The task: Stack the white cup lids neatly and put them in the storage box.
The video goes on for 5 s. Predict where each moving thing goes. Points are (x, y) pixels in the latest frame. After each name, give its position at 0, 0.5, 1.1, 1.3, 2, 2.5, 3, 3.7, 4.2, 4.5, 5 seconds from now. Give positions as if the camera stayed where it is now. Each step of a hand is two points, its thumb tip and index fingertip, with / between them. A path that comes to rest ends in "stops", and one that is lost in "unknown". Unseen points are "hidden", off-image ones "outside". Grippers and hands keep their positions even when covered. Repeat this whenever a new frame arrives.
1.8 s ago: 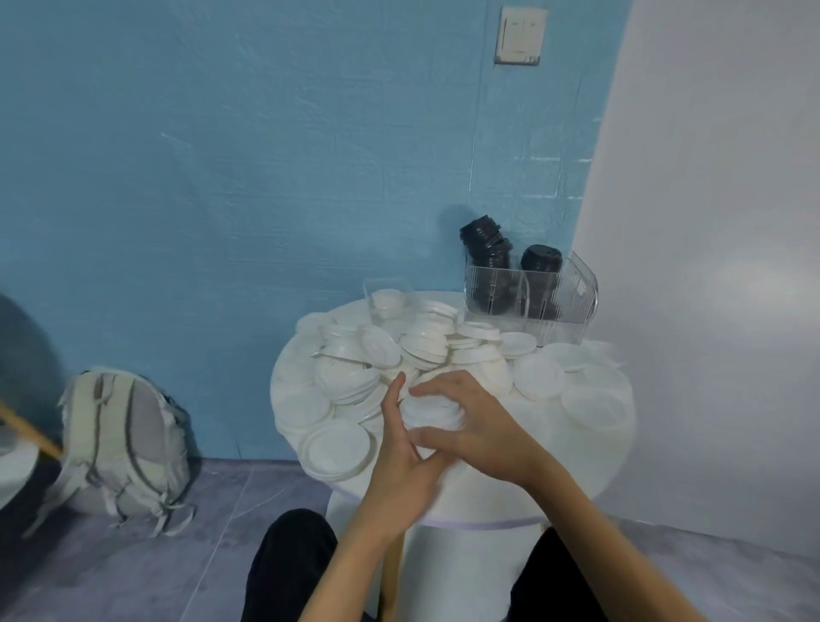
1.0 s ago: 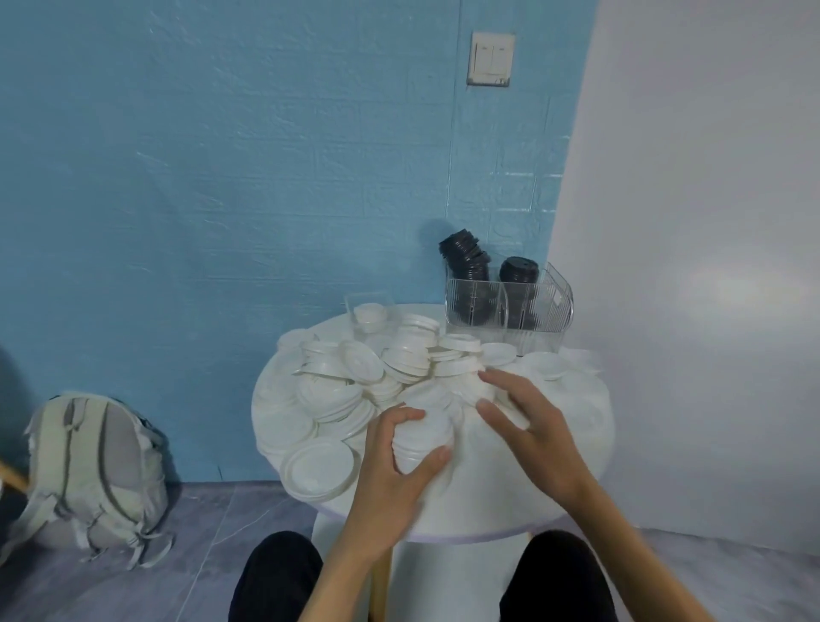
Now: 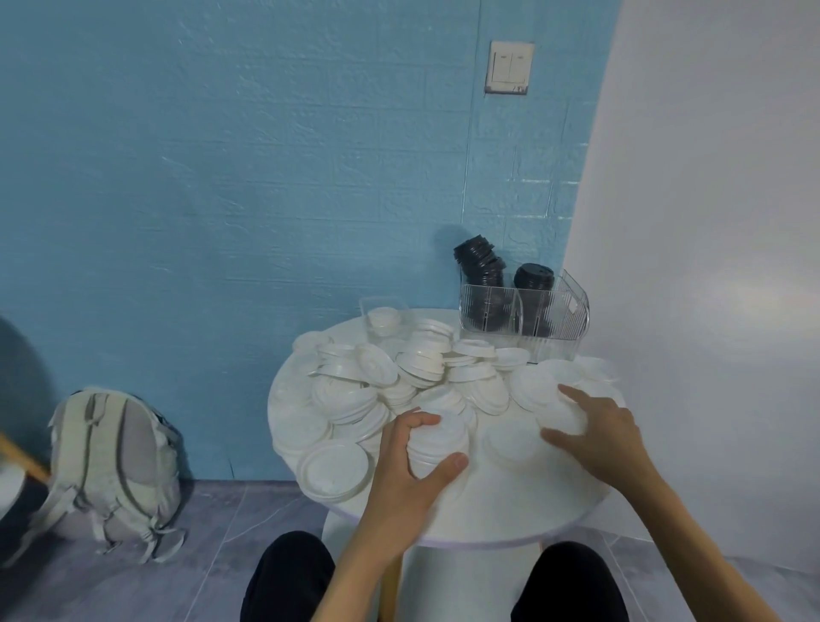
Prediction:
white cup lid: (564, 413) (446, 373) (434, 423) (434, 428) hidden hidden hidden hidden hidden hidden hidden
white cup lid: (515, 440) (515, 440) (515, 440) (515, 440) (515, 440) (513, 431) (431, 424) (432, 443) hidden hidden hidden
white cup lid: hidden hidden hidden hidden hidden hidden hidden hidden hidden (455, 375) (453, 356)
left hand: (460, 461)/(436, 422) (465, 457)/(434, 414) (463, 455)/(422, 397) (466, 456)/(426, 402) (459, 460)/(443, 426) (454, 464)/(438, 426) (460, 458)/(401, 387) (457, 462)/(432, 399) (458, 456)/(439, 418) stops
right hand: (542, 429)/(562, 387) (429, 400)/(449, 349) (427, 444)/(419, 406) (428, 450)/(419, 410) (486, 438)/(492, 388) (487, 451)/(495, 400) (409, 445)/(410, 402) (413, 444)/(405, 414) (460, 377)/(458, 364) (428, 406)/(436, 371) (447, 362)/(450, 345)

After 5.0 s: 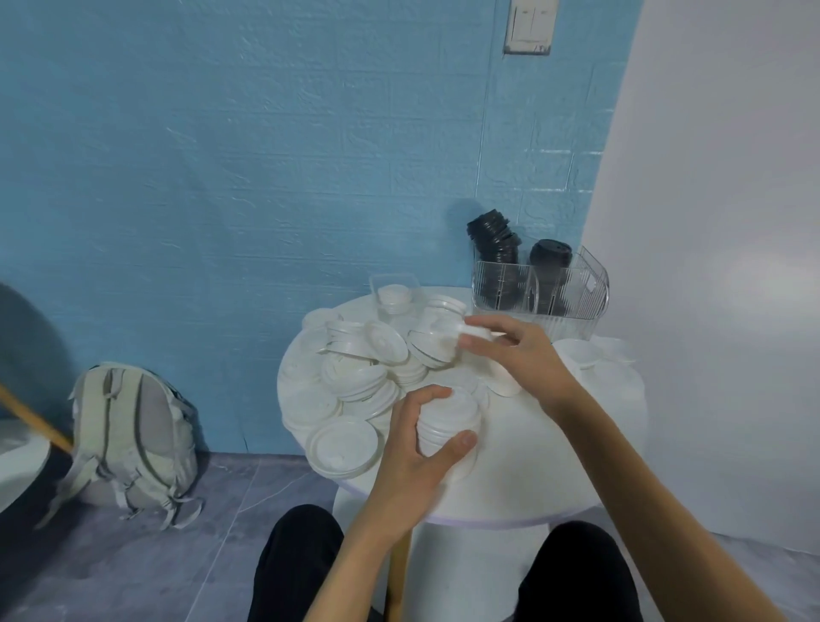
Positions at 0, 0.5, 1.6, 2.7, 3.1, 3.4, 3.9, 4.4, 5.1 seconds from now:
white cup lid: (466, 333) (449, 403) hidden hidden hidden hidden hidden hidden hidden
white cup lid: hidden hidden (464, 369) (443, 395) (449, 401) (446, 400) hidden hidden hidden
white cup lid: hidden hidden hidden hidden hidden hidden (464, 371) (461, 370) (447, 394)
left hand: (470, 434)/(450, 394) (476, 430)/(437, 374) (476, 439)/(443, 385) (469, 430)/(417, 368) (477, 433)/(439, 379) (477, 434)/(439, 381) (480, 439)/(441, 382) (479, 440)/(441, 383) (474, 433)/(419, 372)
right hand: (460, 340)/(464, 323) (444, 430)/(438, 389) (440, 384)/(454, 351) (432, 419)/(444, 382) (445, 428)/(452, 389) (452, 406)/(453, 385) (455, 387)/(451, 363) (454, 391)/(457, 362) (444, 409)/(436, 371)

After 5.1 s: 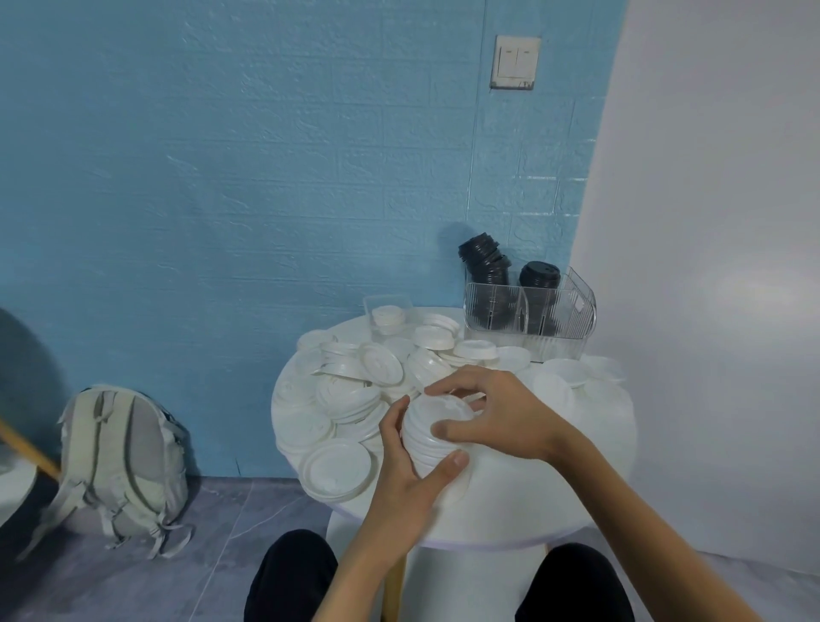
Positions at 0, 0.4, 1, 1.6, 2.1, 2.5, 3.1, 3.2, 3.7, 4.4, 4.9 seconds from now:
tall stack of white cup lids: (436, 442) (435, 443) (437, 446) (449, 451) (480, 346) (505, 241) (502, 268) (498, 274) (492, 296) (487, 305) (488, 315)
left hand: (464, 454)/(411, 394) (467, 454)/(417, 389) (469, 457)/(427, 397) (448, 430)/(441, 409) (468, 314)/(467, 302) (490, 210)/(491, 204) (497, 237)/(487, 249) (489, 244)/(483, 255) (488, 272)/(478, 274) (487, 286)/(483, 265) (488, 304)/(482, 277)
right hand: (435, 430)/(427, 393) (426, 432)/(413, 398) (425, 415)/(413, 410) (461, 397)/(444, 383) (497, 297)/(486, 301) (516, 201)/(509, 216) (513, 244)/(509, 252) (510, 248)/(506, 257) (506, 270)/(499, 269) (504, 287)/(503, 281) (496, 303)/(493, 295)

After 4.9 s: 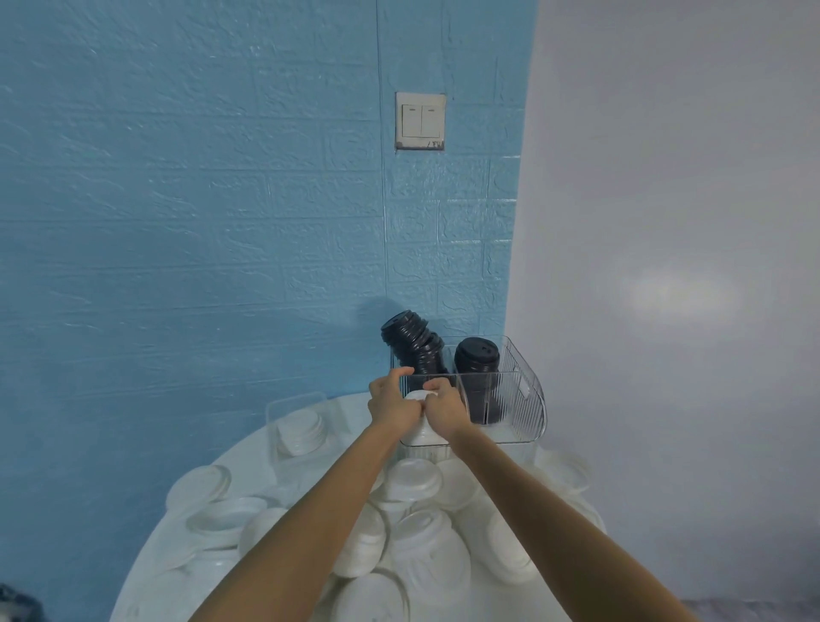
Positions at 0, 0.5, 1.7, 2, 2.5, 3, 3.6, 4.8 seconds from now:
left hand: (422, 404)/(411, 368) (387, 351)/(374, 332) outside outside outside outside outside outside
right hand: (431, 400)/(426, 386) (412, 339)/(406, 339) outside outside outside outside outside outside

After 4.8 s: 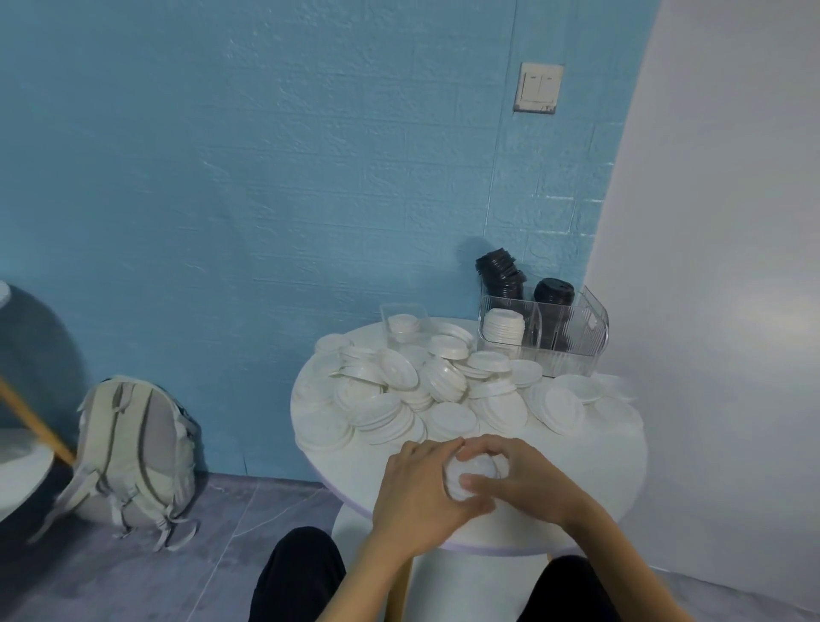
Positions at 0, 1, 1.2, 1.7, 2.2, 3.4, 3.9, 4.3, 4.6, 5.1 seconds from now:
few nested white cup lids: (366, 403) (380, 403) (380, 404) (453, 385) (472, 463) hidden hidden hidden hidden hidden
white cup lid: hidden hidden hidden (392, 418) (392, 418) (389, 417) (458, 410) (474, 453) (472, 461) (476, 464)
left hand: (496, 499)/(474, 446) (497, 496)/(464, 451) (496, 496)/(461, 455) (494, 498)/(461, 434) (496, 502)/(472, 426) (498, 482)/(467, 455) (495, 485)/(468, 442) (496, 479)/(453, 418) (511, 500)/(472, 441) (507, 505)/(479, 450)
right hand: (459, 477)/(459, 460) (370, 429)/(378, 398) (377, 429)/(381, 410) (465, 381)/(464, 373) (470, 446)/(467, 437) (367, 433)/(391, 391) (437, 428)/(450, 388) (458, 474)/(465, 450) (466, 476)/(469, 445) (467, 492)/(467, 444)

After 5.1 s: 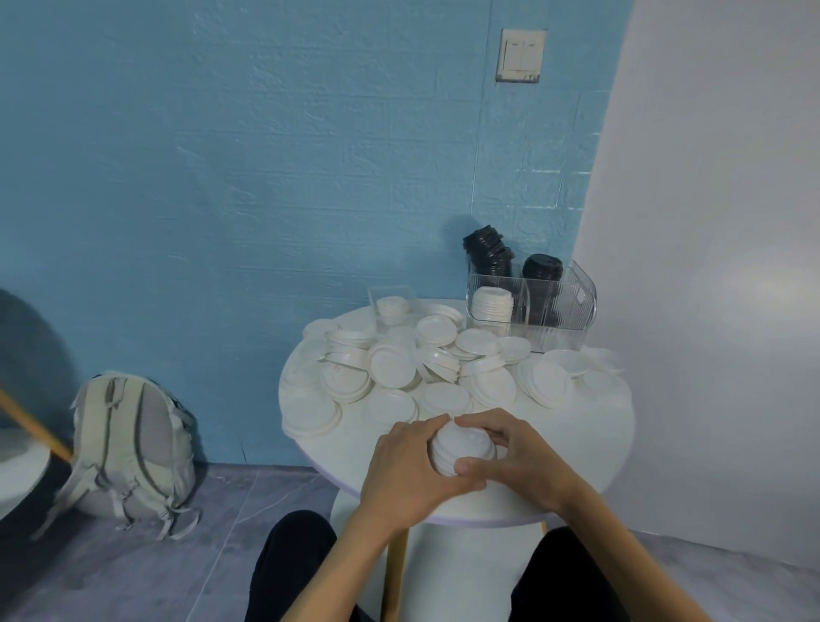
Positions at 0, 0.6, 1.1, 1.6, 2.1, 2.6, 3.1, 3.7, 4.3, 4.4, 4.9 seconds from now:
short stack of white cup lids: (461, 450) (458, 443) (448, 444) (455, 449) (453, 442) (448, 438) (447, 440) (449, 444) stops
few nested white cup lids: (310, 413) (306, 401) (338, 400) (452, 436) (446, 433) hidden hidden hidden hidden hidden hidden
white cup lid: (389, 409) (389, 409) (389, 409) (389, 409) (390, 412) (391, 416) (388, 414) (447, 432) hidden hidden hidden
white cup lid: hidden hidden hidden hidden hidden hidden hidden hidden (390, 427) (387, 427) (445, 429)
left hand: (493, 479)/(465, 427) (340, 412)/(305, 373) (367, 414)/(342, 383) (477, 462)/(462, 424) (446, 427)/(441, 409) (413, 433)/(394, 406) (411, 426)/(389, 402) (470, 462)/(449, 429) (412, 445)/(407, 422) (414, 446)/(406, 431) (467, 445)/(456, 422)
right hand: (454, 469)/(455, 422) (451, 471)/(454, 425) (441, 472)/(449, 421) (443, 469)/(459, 409) (444, 462)/(455, 410) (442, 465)/(454, 411) (441, 465)/(457, 409) (442, 469)/(456, 410) (442, 469)/(454, 408) (442, 471)/(454, 408) (441, 478)/(465, 394)

